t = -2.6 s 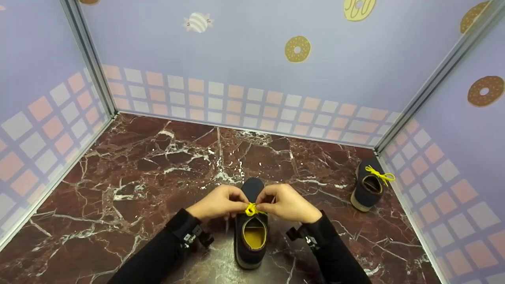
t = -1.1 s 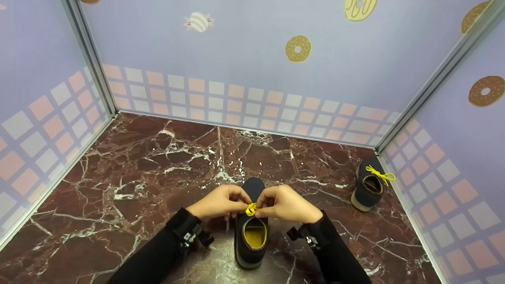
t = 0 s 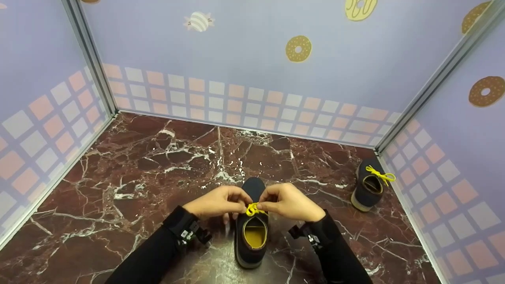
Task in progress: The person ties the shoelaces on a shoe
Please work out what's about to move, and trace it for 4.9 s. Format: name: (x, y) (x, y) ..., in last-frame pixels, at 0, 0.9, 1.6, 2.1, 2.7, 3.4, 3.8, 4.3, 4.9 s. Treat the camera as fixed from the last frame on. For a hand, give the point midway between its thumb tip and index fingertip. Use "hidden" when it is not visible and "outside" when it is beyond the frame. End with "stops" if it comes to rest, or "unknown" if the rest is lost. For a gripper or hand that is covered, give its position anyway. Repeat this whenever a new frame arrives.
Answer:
right hand: (255, 204) (257, 207) (254, 215) (253, 215) (253, 213) (256, 211) (258, 209) (259, 210) (253, 210)

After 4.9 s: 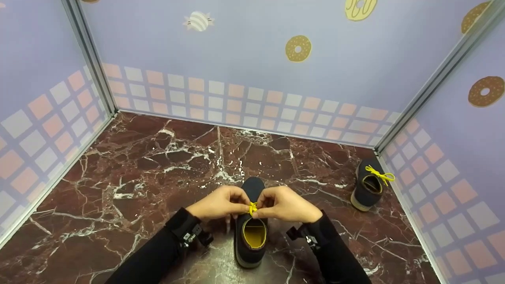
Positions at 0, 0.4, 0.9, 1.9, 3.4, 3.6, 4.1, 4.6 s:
right hand: (253, 210) (257, 207) (261, 208) (256, 208) (259, 205) (258, 205) (262, 206) (264, 207)

